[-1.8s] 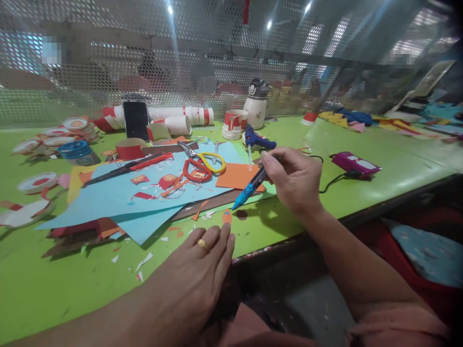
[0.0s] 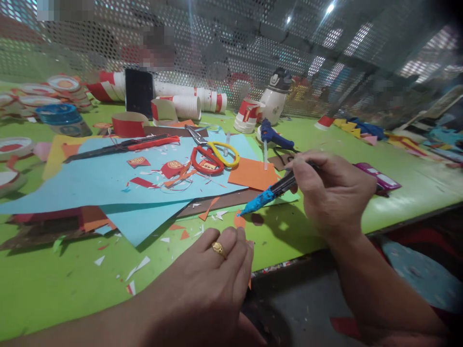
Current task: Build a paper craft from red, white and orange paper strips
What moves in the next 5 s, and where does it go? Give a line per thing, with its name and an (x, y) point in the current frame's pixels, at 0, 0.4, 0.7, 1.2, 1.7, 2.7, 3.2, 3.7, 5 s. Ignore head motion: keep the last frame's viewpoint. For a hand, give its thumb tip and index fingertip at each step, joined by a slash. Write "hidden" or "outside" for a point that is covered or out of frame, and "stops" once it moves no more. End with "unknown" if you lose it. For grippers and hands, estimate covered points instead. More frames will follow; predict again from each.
black pen with blue paint-covered tip: (273, 192) (272, 192) (272, 192) (271, 192) (285, 190) (251, 72) (82, 57) (62, 94) (64, 93)
orange paper strip: (240, 223) (240, 222) (240, 223) (240, 223) (240, 223) (239, 224) hidden hidden (246, 248)
left hand: (251, 294)/(251, 250) (253, 301)/(252, 251) (250, 296)/(251, 250) (248, 283)/(251, 249) (248, 283)/(253, 250) (259, 286)/(239, 260) (251, 255)/(234, 250) unknown
right hand: (293, 162)/(292, 168) (287, 165)/(287, 169) (284, 166)/(286, 170) (286, 164)/(286, 173) (315, 153)/(305, 164) (275, 15)/(271, 57) outside/(91, 40) (29, 56)/(81, 84) (267, 298)/(249, 285)

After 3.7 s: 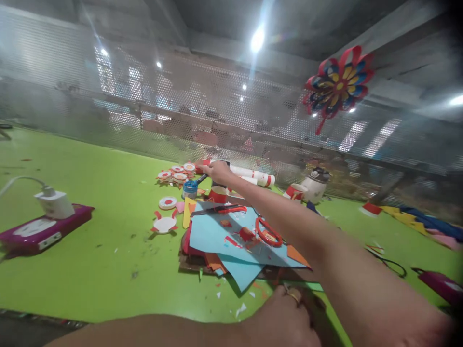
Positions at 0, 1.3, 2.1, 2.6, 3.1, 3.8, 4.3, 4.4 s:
orange paper strip: hidden (323, 327) (329, 288) (311, 253) (300, 244) (283, 243) (253, 204) (241, 192)
right hand: (201, 167)/(210, 176) outside (352, 342)/(342, 326) (333, 255)/(324, 250) (303, 231)/(300, 235) (285, 235)/(282, 240) (289, 225)/(289, 235) (293, 223)/(291, 231)

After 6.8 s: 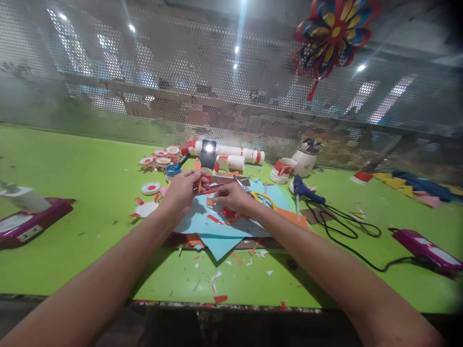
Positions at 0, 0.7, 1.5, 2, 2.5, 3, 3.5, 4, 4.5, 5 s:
orange paper strip: (198, 173) (230, 189) (235, 191) (232, 192) (233, 192) (233, 195) (227, 190) (222, 188) (210, 179) (200, 172)
red and yellow printed paper cutout: (218, 198) (241, 205) (242, 206) (245, 207) (246, 207) (247, 209) (240, 204) (236, 195) (227, 187) (214, 177)
scissors with red and yellow handles: (251, 196) (251, 196) (251, 196) (251, 196) (251, 196) (251, 196) (251, 196) (251, 196) (249, 195) (271, 187)
left hand: (203, 173)/(205, 175) (234, 195)/(233, 199) (241, 197)/(238, 206) (246, 205)/(244, 207) (250, 207)/(242, 212) (249, 208)/(245, 210) (243, 204)/(233, 206) (240, 199)/(231, 202) (227, 187)/(221, 189) (216, 178)/(214, 177)
right hand: (214, 201)/(215, 203) (249, 202)/(251, 207) (249, 203)/(250, 208) (252, 204)/(253, 209) (255, 195)/(253, 205) (252, 202)/(253, 209) (279, 186)/(278, 193) (269, 197)/(269, 200) (256, 210)/(248, 192) (270, 200)/(265, 192)

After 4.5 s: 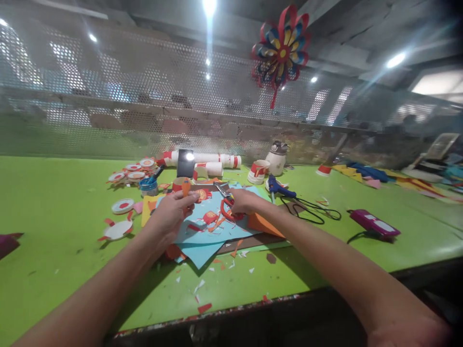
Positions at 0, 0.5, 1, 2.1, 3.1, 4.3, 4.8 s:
orange paper strip: (185, 189) (174, 183) (170, 167) (186, 178) (190, 181) (218, 199) (199, 187)
red and yellow printed paper cutout: (203, 195) (189, 186) (195, 165) (209, 179) (211, 183) (238, 204) (223, 192)
scissors with red and yellow handles: (229, 200) (246, 189) (238, 208) (234, 215) (243, 206) (263, 193) (253, 196)
left hand: (203, 194)/(198, 197) (192, 187)/(189, 187) (198, 168)/(193, 167) (210, 179)/(208, 181) (211, 183)/(209, 188) (238, 206)/(236, 209) (223, 189)/(218, 197)
right hand: (236, 213)/(228, 196) (246, 201)/(242, 194) (240, 213)/(230, 214) (235, 225)/(226, 220) (244, 205)/(237, 213) (245, 203)/(249, 190) (241, 207)/(240, 201)

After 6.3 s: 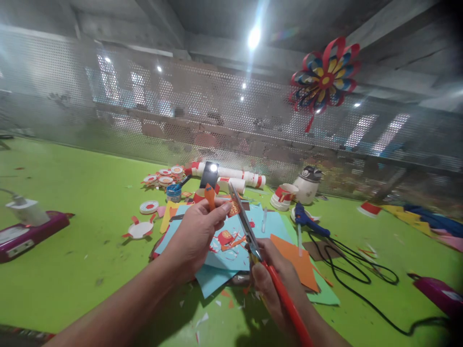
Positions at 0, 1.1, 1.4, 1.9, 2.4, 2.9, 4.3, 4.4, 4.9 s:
orange paper strip: (210, 197) (221, 205) (219, 205) (216, 200) (224, 208) (238, 230) stops
red and yellow printed paper cutout: (231, 208) (234, 214) (236, 213) (233, 211) (239, 223) (251, 244) (256, 249) (255, 248) (263, 234)
scissors with red and yellow handles: (255, 251) (238, 248) (231, 246) (216, 242) (220, 247) stops
left hand: (233, 204)/(228, 210) (240, 218)/(236, 215) (240, 217)/(237, 209) (235, 213)/(231, 207) (243, 224)/(240, 219) (254, 250)/(252, 228) (257, 251)/(253, 251) (256, 251)/(252, 250) (246, 232)/(248, 232)
right hand: (251, 264)/(245, 253) (240, 254)/(235, 243) (234, 247)/(230, 236) (211, 241)/(207, 225) (253, 225)/(250, 229) (251, 240)/(252, 246) (258, 242)/(262, 251) (257, 243)/(260, 250) (266, 231)/(269, 239)

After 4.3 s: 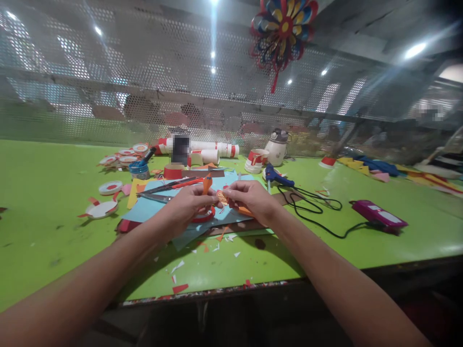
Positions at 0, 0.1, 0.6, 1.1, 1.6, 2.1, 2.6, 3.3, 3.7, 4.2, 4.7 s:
orange paper strip: (207, 184) (206, 184) (206, 185) (173, 164) (200, 182) (201, 182) (199, 181) (197, 180) stops
red and yellow printed paper cutout: (222, 199) (222, 198) (229, 186) (243, 176) (222, 193) (219, 193) (217, 192) (214, 189) (209, 186) stops
blue hot glue gun: (277, 176) (277, 176) (277, 176) (277, 176) (277, 176) (277, 176) (274, 175) (281, 168) (278, 150) (250, 178) (246, 182)
left hand: (222, 200)/(220, 201) (222, 200)/(219, 201) (213, 187)/(215, 188) (190, 170)/(190, 167) (216, 187)/(210, 198) (221, 193)/(215, 197) unknown
right hand: (222, 191)/(228, 200) (222, 193)/(227, 200) (231, 182)/(236, 190) (242, 171)/(247, 177) (222, 188)/(227, 192) (224, 186)/(226, 192) (276, 180)/(276, 171) (279, 174)/(280, 167) (277, 156)/(268, 162) (251, 186)/(250, 199) (247, 190)/(252, 200)

